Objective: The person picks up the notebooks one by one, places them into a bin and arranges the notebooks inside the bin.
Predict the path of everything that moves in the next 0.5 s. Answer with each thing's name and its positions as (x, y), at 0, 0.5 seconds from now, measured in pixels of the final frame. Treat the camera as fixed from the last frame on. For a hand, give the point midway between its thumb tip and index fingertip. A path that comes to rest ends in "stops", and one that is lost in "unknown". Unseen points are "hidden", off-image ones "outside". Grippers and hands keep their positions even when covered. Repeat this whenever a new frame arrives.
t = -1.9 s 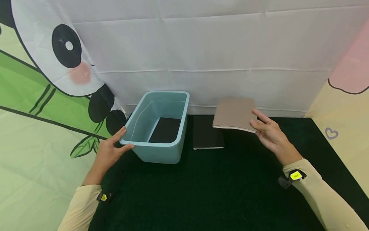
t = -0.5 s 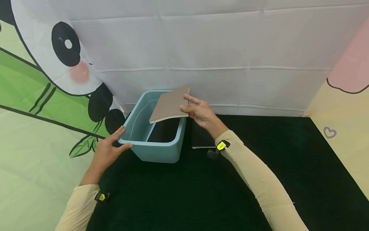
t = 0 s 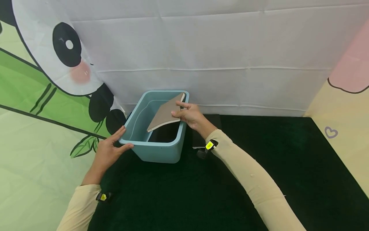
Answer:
beige notebook: (167, 112) (164, 121)

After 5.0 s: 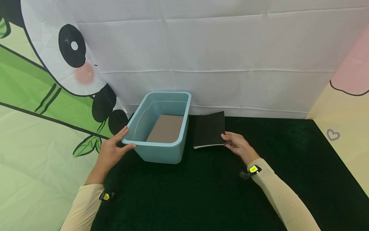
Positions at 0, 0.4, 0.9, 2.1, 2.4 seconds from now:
black notebook: (209, 130) (215, 124) (219, 112) (181, 101) (175, 105)
right hand: (217, 133) (224, 127) (229, 116) (189, 100) (182, 102)

